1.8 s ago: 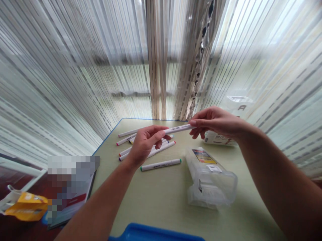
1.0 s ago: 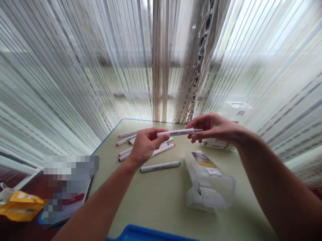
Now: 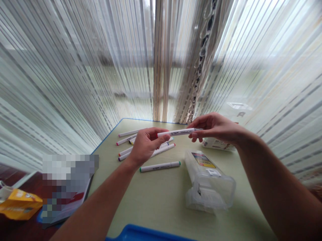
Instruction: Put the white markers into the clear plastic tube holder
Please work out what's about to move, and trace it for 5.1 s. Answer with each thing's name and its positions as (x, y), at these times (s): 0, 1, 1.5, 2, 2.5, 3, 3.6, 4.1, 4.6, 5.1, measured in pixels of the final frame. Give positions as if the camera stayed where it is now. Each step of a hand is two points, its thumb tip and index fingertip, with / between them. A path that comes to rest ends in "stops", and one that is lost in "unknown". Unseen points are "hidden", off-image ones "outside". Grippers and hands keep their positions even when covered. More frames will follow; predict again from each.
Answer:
white marker with red tip and grey end: (179, 132) (179, 132) (179, 132) (180, 132) (179, 132) (179, 132) (179, 132) (179, 132) (182, 134) (204, 142)
left hand: (172, 138)/(170, 133) (172, 138)/(170, 133) (172, 138)/(170, 134) (172, 139)/(170, 133) (172, 138)/(170, 133) (172, 138)/(170, 133) (172, 138)/(170, 134) (172, 138)/(170, 133) (174, 141)/(173, 134) (186, 148)/(186, 142)
right hand: (193, 138)/(188, 134) (192, 138)/(188, 134) (192, 137)/(188, 134) (193, 138)/(188, 134) (193, 138)/(188, 134) (193, 137)/(188, 133) (193, 138)/(188, 134) (192, 138)/(187, 133) (197, 139)/(191, 133) (219, 147)/(219, 137)

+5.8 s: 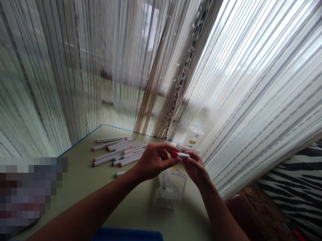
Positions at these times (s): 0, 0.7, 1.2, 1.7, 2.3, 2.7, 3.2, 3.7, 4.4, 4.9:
white marker with red tip and grey end: (181, 155) (174, 154) (176, 159) (175, 153) (173, 153) (174, 153) (173, 153) (174, 152) (176, 154) (178, 156)
left hand: (182, 164)/(180, 154) (167, 159)/(165, 154) (173, 169)/(172, 160) (166, 155)/(164, 151) (165, 154)/(163, 150) (164, 153)/(162, 151) (164, 154)/(162, 151) (165, 153)/(163, 150) (165, 153)/(164, 152) (164, 152)/(162, 154)
right hand: (187, 158)/(186, 154) (182, 157)/(182, 153) (182, 161)/(180, 156) (184, 158)/(185, 152) (181, 159)/(182, 152) (180, 159)/(182, 153) (180, 159)/(182, 152) (182, 159)/(183, 152) (184, 159)/(186, 154) (184, 162)/(185, 154)

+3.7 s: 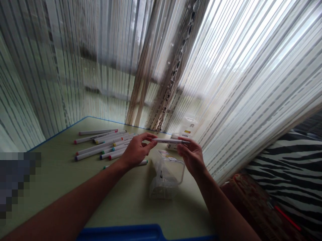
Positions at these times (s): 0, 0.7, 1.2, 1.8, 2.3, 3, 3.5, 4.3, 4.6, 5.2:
white marker with red tip and grey end: (169, 141) (171, 142) (173, 143) (185, 167) (177, 173) (169, 179) (166, 175) (164, 171) stops
left hand: (159, 141)/(157, 139) (160, 141)/(158, 140) (159, 138)/(157, 143) (154, 136)/(158, 142) (160, 147)/(160, 149) (160, 150)/(162, 151) (160, 151)/(161, 151) (160, 150)/(161, 151) (159, 151)/(161, 151) (149, 142)/(153, 145)
right hand: (178, 146)/(179, 139) (180, 146)/(182, 140) (180, 148)/(182, 140) (208, 189)/(204, 189) unknown

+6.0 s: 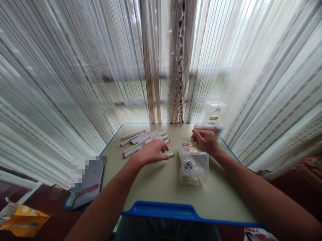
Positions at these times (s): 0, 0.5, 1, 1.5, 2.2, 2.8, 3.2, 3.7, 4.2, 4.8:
white marker with green ends: (168, 156) (167, 150) (167, 133) (161, 135) (178, 140) (177, 132) stops
left hand: (169, 157)/(168, 154) (168, 151)/(168, 152) (167, 123)/(167, 123) (160, 124)/(160, 124) (180, 141)/(185, 140) (171, 131)/(171, 131) (165, 131)/(169, 130) (171, 133)/(171, 132) stops
right hand: (192, 130)/(192, 140) (193, 129)/(192, 139) (193, 130)/(192, 140) (192, 130)/(192, 139) (186, 138)/(183, 131) (192, 130)/(191, 129) (189, 132)/(187, 130) (188, 134)/(187, 130) stops

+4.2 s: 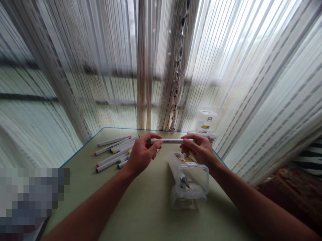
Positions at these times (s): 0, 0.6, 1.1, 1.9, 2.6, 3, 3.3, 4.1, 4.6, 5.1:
left hand: (164, 140)/(163, 141) (165, 142)/(162, 138) (163, 140)/(162, 140) (165, 141)/(163, 139) (162, 138)/(163, 139) (162, 138)/(163, 137) (160, 137)/(162, 136) (159, 136)/(160, 137) (162, 138)/(160, 140) (159, 135)/(161, 136)

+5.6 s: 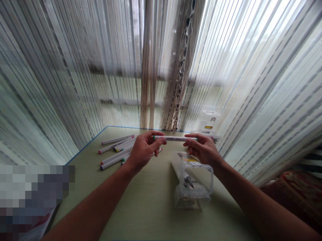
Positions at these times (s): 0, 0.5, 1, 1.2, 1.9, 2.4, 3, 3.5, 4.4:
left hand: (166, 138)/(165, 137) (162, 134)/(164, 133) (156, 132)/(163, 132) (155, 133)/(162, 132) (160, 136)/(162, 133) (161, 137)/(163, 133) (167, 139)/(165, 138) (165, 137)/(166, 136) (159, 132)/(163, 134)
right hand: (187, 140)/(185, 137) (191, 136)/(185, 135) (196, 136)/(186, 132) (196, 137)/(186, 132) (192, 139)/(187, 133) (190, 140)/(186, 134) (187, 139)/(185, 137) (189, 137)/(185, 137) (193, 133)/(186, 134)

